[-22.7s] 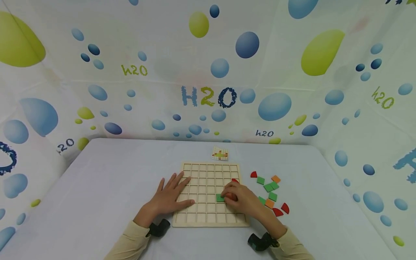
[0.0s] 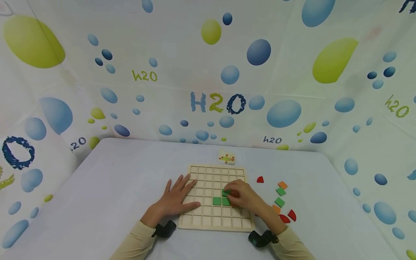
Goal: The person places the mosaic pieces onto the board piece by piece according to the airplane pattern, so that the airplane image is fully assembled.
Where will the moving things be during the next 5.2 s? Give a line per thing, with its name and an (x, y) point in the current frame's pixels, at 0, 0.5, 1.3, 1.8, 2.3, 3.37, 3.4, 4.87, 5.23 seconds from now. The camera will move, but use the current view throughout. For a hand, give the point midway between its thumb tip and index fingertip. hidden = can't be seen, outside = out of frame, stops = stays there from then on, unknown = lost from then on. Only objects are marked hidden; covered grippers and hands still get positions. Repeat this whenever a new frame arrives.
green square tile: (227, 193) (221, 193) (217, 193) stops
right hand: (220, 194) (215, 195) (213, 195) (218, 195) (229, 194) (253, 188) (253, 188) (276, 187) (275, 188)

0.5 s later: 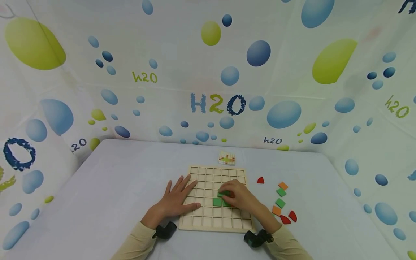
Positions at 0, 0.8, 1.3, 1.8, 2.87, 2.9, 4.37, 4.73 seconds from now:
right hand: (215, 195) (213, 196) (218, 196) (229, 195) (253, 189) (254, 188) (277, 188) (276, 189)

